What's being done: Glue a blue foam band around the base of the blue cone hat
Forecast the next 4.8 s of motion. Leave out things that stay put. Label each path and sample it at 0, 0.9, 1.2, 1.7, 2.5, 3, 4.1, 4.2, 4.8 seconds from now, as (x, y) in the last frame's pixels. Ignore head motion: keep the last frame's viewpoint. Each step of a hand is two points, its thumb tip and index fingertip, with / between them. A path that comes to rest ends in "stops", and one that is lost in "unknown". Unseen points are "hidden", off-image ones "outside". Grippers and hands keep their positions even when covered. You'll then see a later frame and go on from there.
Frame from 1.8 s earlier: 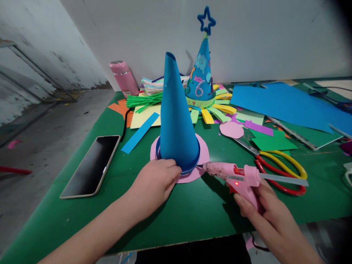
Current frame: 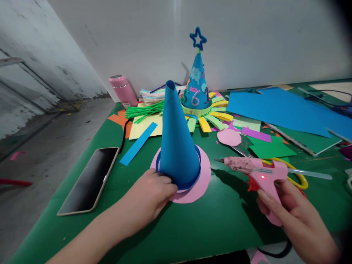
blue cone hat with pink brim: (179, 149) (177, 150) (175, 147) (176, 144) (176, 140) stops
blue foam band: (186, 188) (186, 188) (183, 185) (186, 182) stops
pink hot glue gun: (260, 173) (254, 173) (254, 177) (233, 195) (217, 211) (209, 218) (206, 219) (207, 219) (214, 217)
left hand: (173, 193)/(172, 203) (176, 193)/(176, 201) (170, 190)/(170, 192) (179, 185)/(179, 193) stops
right hand: (258, 194)/(257, 182) (255, 189)/(252, 181) (254, 200)/(254, 187) (239, 219)/(230, 197) (225, 235)/(214, 207) (224, 235)/(211, 214) (217, 236)/(205, 217) (217, 236)/(205, 217) (229, 233)/(214, 215)

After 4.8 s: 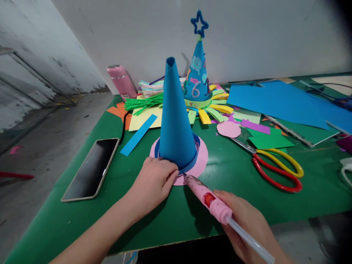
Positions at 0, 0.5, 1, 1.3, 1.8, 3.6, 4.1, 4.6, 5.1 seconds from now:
blue cone hat with pink brim: (176, 129) (176, 130) (176, 129) (176, 129) (176, 130) (178, 141) (178, 134) (183, 145) (182, 143)
blue foam band: (186, 169) (186, 169) (186, 169) (186, 169) (186, 170) (192, 165) (190, 163) (189, 171) (179, 174)
pink hot glue gun: (212, 200) (217, 197) (209, 199) (216, 198) (223, 195) hidden (257, 173) (252, 154) (247, 134)
left hand: (179, 172)/(178, 181) (178, 172)/(177, 181) (177, 172)/(178, 178) (179, 172)/(177, 180) (178, 173)/(177, 180) (185, 175)/(190, 176) (183, 171)/(185, 172) (177, 175)/(181, 181) (168, 181)/(153, 150)
right hand: (226, 214)/(213, 199) (228, 214)/(217, 194) (222, 215)/(211, 196) (228, 216)/(216, 195) (231, 213)/(221, 192) unknown

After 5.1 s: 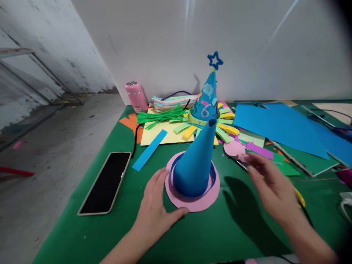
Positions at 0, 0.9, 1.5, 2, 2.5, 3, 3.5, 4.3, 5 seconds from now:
blue cone hat with pink brim: (195, 167) (191, 165) (190, 167) (190, 167) (191, 165) (191, 165) (191, 165) (190, 165) (186, 167)
blue foam band: (193, 199) (190, 200) (191, 198) (190, 199) (190, 201) (189, 202) (184, 203) (182, 203) (181, 203)
pink hot glue gun: (254, 160) (263, 167) stops
left hand: (181, 203)/(170, 173) (189, 205)/(171, 164) (184, 199)/(172, 163) (186, 200)/(172, 164) (187, 202)/(172, 165) (189, 205)/(171, 164) (190, 206)/(169, 164) (184, 204)/(169, 167) (173, 204)/(173, 194)
right hand: (249, 168)/(247, 154) (213, 164)/(207, 152) (211, 189)/(208, 164) (206, 199)/(202, 201) (204, 201)/(201, 203) (203, 201)/(199, 203) (193, 208)/(188, 206) stops

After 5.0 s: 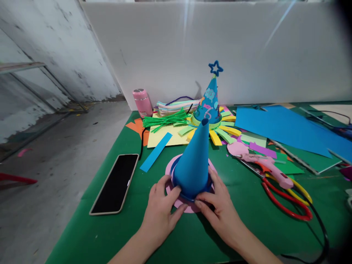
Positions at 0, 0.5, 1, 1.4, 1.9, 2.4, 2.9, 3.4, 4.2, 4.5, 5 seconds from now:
blue cone hat with pink brim: (193, 166) (195, 165) (196, 166) (196, 163) (196, 162) (196, 162) (195, 163) (196, 159) (199, 153) stops
blue foam band: (190, 200) (193, 200) (195, 198) (196, 199) (196, 198) (197, 198) (204, 197) (207, 194) (208, 190) stops
pink hot glue gun: (267, 164) (267, 164) (267, 164) (267, 164) (267, 164) (267, 164) (267, 164) (267, 164) (270, 166) (270, 165) (302, 161)
small pink foam circle: (238, 149) (238, 149) (238, 149) (238, 149) (238, 149) (238, 149) (238, 149) (238, 149) (238, 149) (238, 149) (266, 166)
left hand: (182, 201)/(182, 191) (186, 200)/(187, 198) (188, 198)/(187, 199) (187, 198)/(187, 201) (187, 195)/(188, 200) (190, 200)/(192, 200) (199, 198)/(201, 202) (200, 196)/(202, 201) (201, 192)/(200, 196) (203, 194)/(203, 199) (203, 191)/(204, 196)
right hand: (200, 202)/(195, 202) (204, 204)/(199, 198) (208, 201)/(205, 195) (209, 198)/(205, 198) (209, 195)/(207, 199) (209, 196)/(206, 198) (210, 197)/(207, 200) (273, 183)/(271, 173) (288, 181)/(284, 176) (282, 174)/(281, 175) (309, 183)/(304, 173)

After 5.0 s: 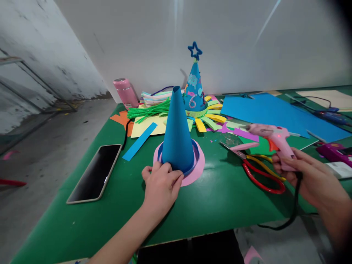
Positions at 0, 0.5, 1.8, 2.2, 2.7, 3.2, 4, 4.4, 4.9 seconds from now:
pink hot glue gun: (274, 139) (254, 158) (212, 187) (207, 192) (206, 190) (207, 189) (214, 187) (217, 186) (220, 183)
small pink foam circle: (243, 147) (232, 149) stops
right hand: (278, 158)/(276, 150) (253, 175)/(251, 181) (216, 205)/(208, 195) (214, 207)/(208, 194) (213, 206)/(206, 193) (213, 206)/(205, 192) (219, 202)/(211, 190) (221, 202)/(214, 190) (223, 201)/(216, 190)

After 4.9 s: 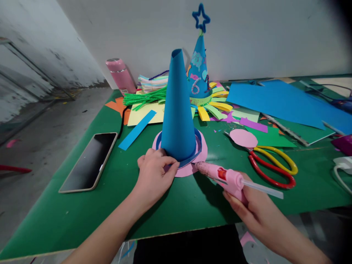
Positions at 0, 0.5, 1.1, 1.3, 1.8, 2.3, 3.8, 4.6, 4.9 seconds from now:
blue cone hat with pink brim: (178, 120) (178, 120) (179, 121) (179, 121) (179, 121) (179, 122) (177, 122) (166, 116) (169, 119)
blue foam band: (185, 162) (186, 162) (186, 162) (186, 162) (186, 163) (186, 163) (180, 164) (165, 162) (164, 163)
pink hot glue gun: (225, 177) (230, 175) (231, 174) (231, 173) (233, 171) (233, 170) (260, 141) stops
left hand: (177, 163)/(179, 169) (177, 163)/(179, 169) (177, 163)/(179, 169) (177, 163)/(179, 169) (176, 164)/(179, 170) (176, 164)/(178, 170) (175, 164)/(177, 169) (178, 189)/(178, 174) (178, 189)/(179, 175)
right hand: (227, 196)/(220, 184) (232, 194)/(239, 203) (233, 192)/(236, 197) (233, 190)/(241, 200) (234, 188)/(237, 193) (233, 186)/(229, 179) (187, 165)/(182, 164) (179, 160)/(179, 165) (179, 160)/(179, 165)

